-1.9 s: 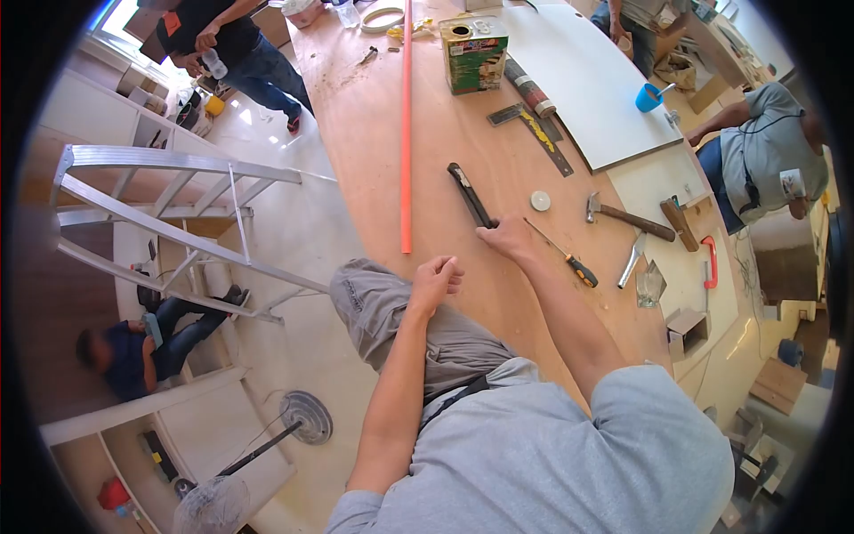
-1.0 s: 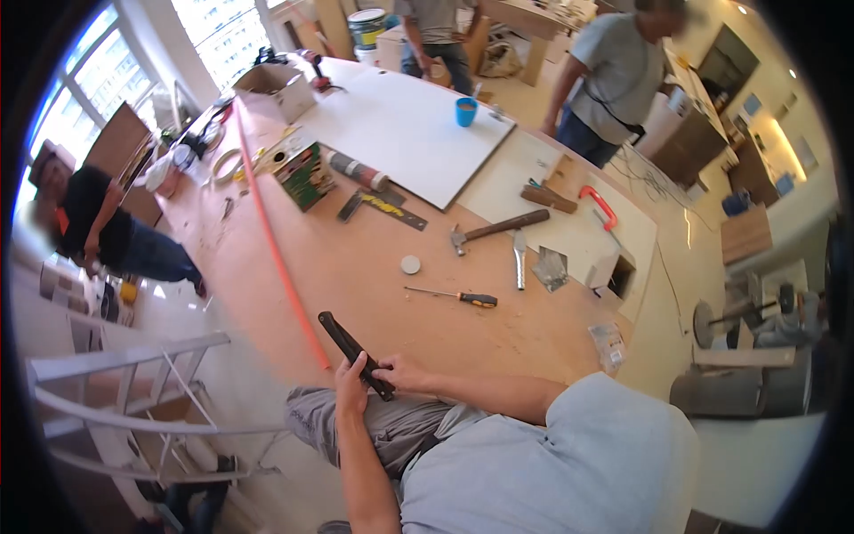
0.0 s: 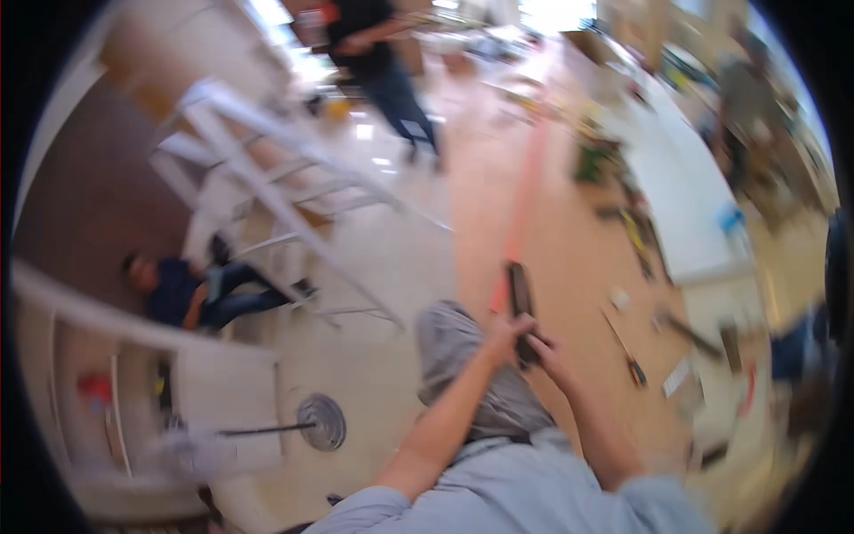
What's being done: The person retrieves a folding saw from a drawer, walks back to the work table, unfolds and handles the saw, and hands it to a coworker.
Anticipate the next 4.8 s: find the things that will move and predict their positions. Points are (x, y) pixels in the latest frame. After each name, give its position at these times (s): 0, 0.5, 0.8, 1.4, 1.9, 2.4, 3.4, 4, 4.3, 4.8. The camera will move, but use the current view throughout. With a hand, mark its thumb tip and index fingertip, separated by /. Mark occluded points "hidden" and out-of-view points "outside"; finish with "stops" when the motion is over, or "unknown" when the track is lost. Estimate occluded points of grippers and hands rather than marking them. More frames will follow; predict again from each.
black folding saw: (520, 312) (507, 305) (505, 308) (500, 310) (491, 308) (502, 310) (506, 312) (511, 312) (513, 320) (501, 255)
left hand: (532, 316)/(531, 321) (511, 299)/(509, 300) (486, 290)/(511, 303) (481, 289)/(502, 307) (474, 292)/(499, 307) (497, 290)/(508, 306) (508, 293)/(516, 305) (516, 294)/(521, 304) (498, 297)/(503, 299) (410, 272)/(416, 265)
right hand: (532, 335)/(525, 336) (522, 327)/(515, 329) (521, 331)/(522, 327) (513, 336)/(515, 324) (508, 339)/(510, 333) (515, 326)/(518, 320) (519, 328)/(522, 326) (521, 322)/(522, 323) (538, 304)/(536, 304) (549, 235)/(544, 230)

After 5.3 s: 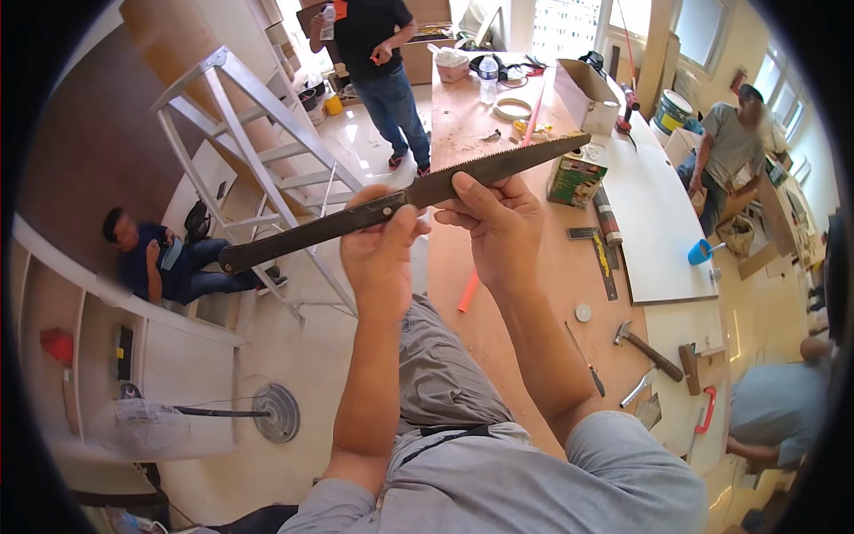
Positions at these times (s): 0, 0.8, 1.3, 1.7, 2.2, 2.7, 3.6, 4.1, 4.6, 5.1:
black folding saw: (407, 199) (404, 193) (376, 192) (304, 85) (258, 53) (266, 68) (295, 142) (244, 260) (226, 300) (232, 292)
left hand: (405, 205)/(382, 182) (407, 190)/(374, 173) (375, 181)/(344, 174) (312, 76)/(279, 68) (271, 32)/(243, 45) (280, 43)/(256, 58) (312, 116)/(297, 118) (261, 229)/(260, 224) (240, 272)/(239, 269) (243, 267)/(238, 266)
right hand: (465, 174)/(466, 169) (456, 178)/(458, 170) (516, 146)/(502, 146) (484, 35)/(471, 33) outside outside (423, 62)/(413, 60) (335, 157)/(325, 166) (297, 208)/(297, 212) (318, 271)/(312, 255)

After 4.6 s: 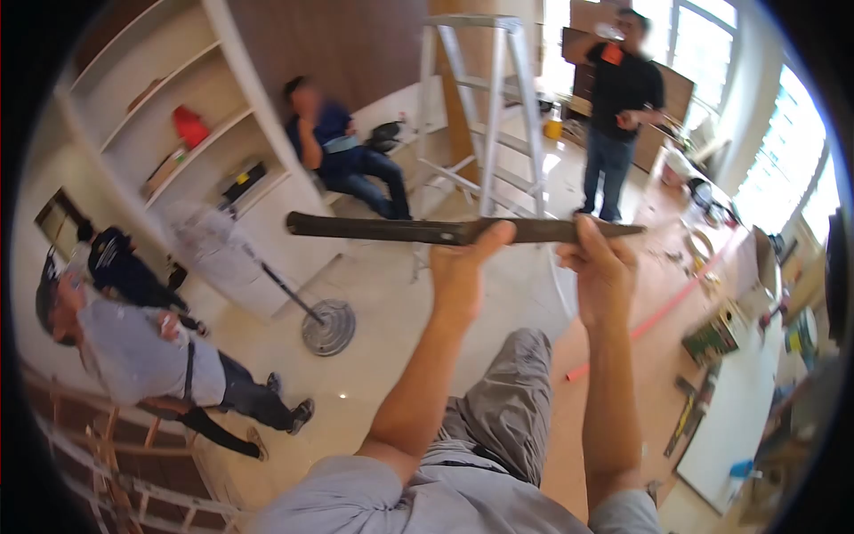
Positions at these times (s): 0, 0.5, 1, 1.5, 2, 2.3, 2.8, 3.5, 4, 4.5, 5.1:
black folding saw: (467, 232) (478, 231) (475, 248) (447, 259) (466, 273) (482, 279) (495, 286) (499, 287) (495, 288) (519, 344) (518, 352)
left hand: (506, 224)/(501, 221) (504, 221)/(499, 217) (510, 242)/(503, 241) (488, 253)/(482, 249) (495, 267)/(491, 266) (509, 274)/(504, 272) (522, 281)/(519, 281) (528, 284)/(523, 284) (520, 287)/(517, 286) (543, 353)/(540, 350) (530, 365)/(534, 346)
right hand: (588, 219)/(577, 220) (561, 276)/(558, 258) (563, 223)/(566, 202) (540, 298)/(548, 297) (508, 375)/(513, 384) (509, 371)/(510, 380) (512, 371)/(512, 379) (513, 371)/(512, 378) (510, 372)/(510, 376) (571, 364)/(551, 371) (585, 374)/(568, 378)

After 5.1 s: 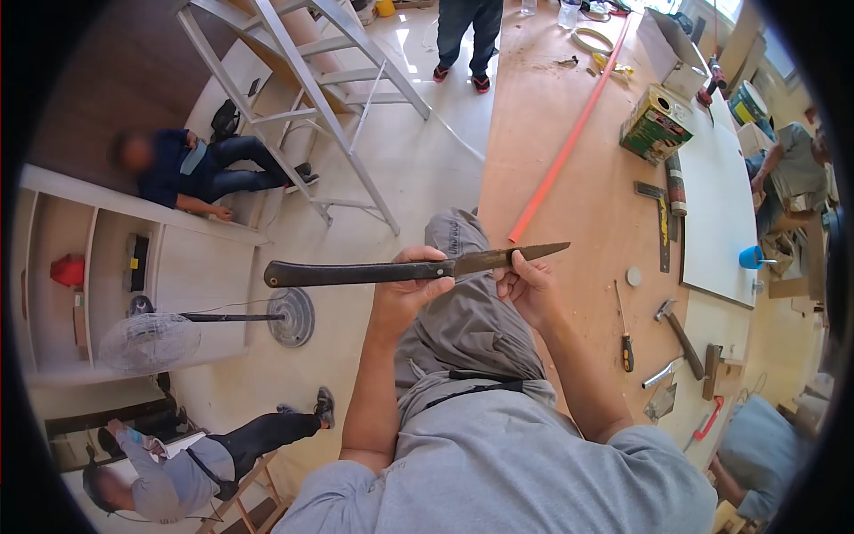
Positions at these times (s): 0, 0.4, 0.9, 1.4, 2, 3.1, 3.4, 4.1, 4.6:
black folding saw: (427, 270) (423, 269) (419, 254) (463, 279) (440, 304) (447, 323) (450, 320) (333, 315) (268, 297)
left hand: (447, 279)/(440, 254) (443, 274)/(435, 251) (432, 311)/(423, 287) (437, 300)/(426, 284) (433, 316)/(419, 302) (468, 348)/(485, 335) (467, 346)/(483, 329) (311, 283)/(319, 276) (289, 284)/(289, 272)
right hand: (522, 249)/(504, 263) (514, 244)/(509, 258) (518, 237)/(514, 250) (535, 241)/(528, 261) (526, 247)/(524, 261) (476, 265)/(474, 279) (473, 265)/(472, 283) (410, 312)/(411, 307) (351, 263)/(360, 262)

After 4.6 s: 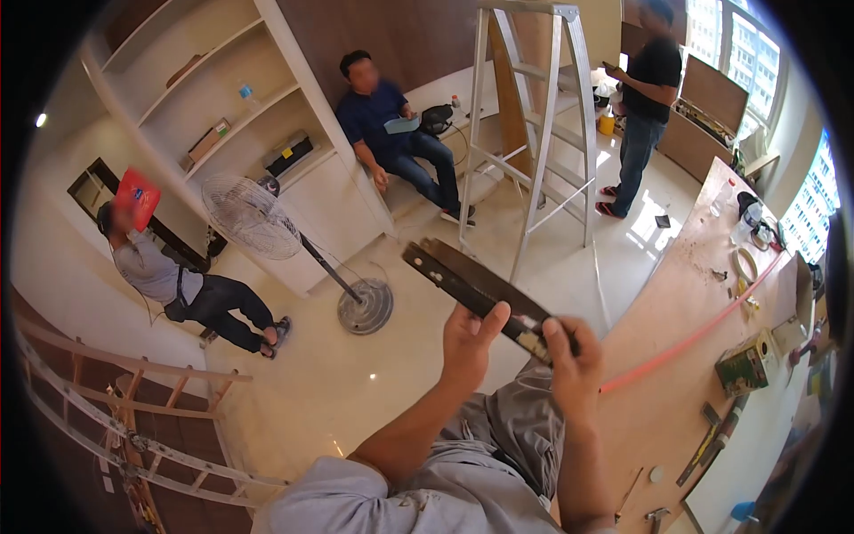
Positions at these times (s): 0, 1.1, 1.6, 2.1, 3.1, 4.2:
black folding saw: (488, 296) (475, 308) (502, 318) (629, 412) (638, 434) (638, 434)
left hand: (500, 300)/(498, 292) (499, 319)/(492, 314) (511, 322)/(509, 312) (577, 425)/(581, 413) (617, 507)/(626, 504) (626, 511)/(640, 505)
right hand: (549, 322)/(548, 326) (535, 333)/(529, 332) (535, 361)/(544, 340) (610, 439)/(628, 436) (661, 482)/(660, 483) (746, 503)/(745, 520)

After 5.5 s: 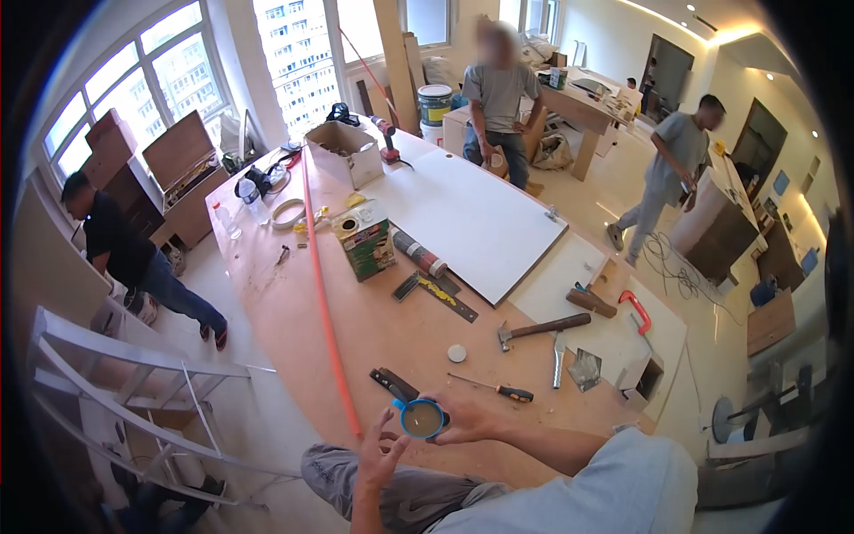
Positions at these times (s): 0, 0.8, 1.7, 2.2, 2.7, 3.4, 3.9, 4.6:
black folding saw: (399, 388) (399, 388) (404, 395) (416, 384) (443, 390) (457, 297) (417, 387) (548, 271)
blue cup of coffee: (422, 419) (407, 460) (385, 471) (387, 455) (393, 426) (389, 416) stops
left hand: (408, 435)/(385, 409) (387, 450)/(380, 449) (368, 472)/(362, 479) (374, 460)/(368, 468) (383, 430)/(373, 430) (377, 421)/(368, 414) (386, 417)/(372, 410) (391, 418)/(375, 412)
right hand: (432, 437)/(421, 396) (436, 471)/(393, 438) (403, 403)/(412, 385) (421, 393)/(423, 387) (435, 389)/(440, 393) (442, 300)/(437, 313) (419, 396)/(416, 394) (559, 249)/(539, 253)

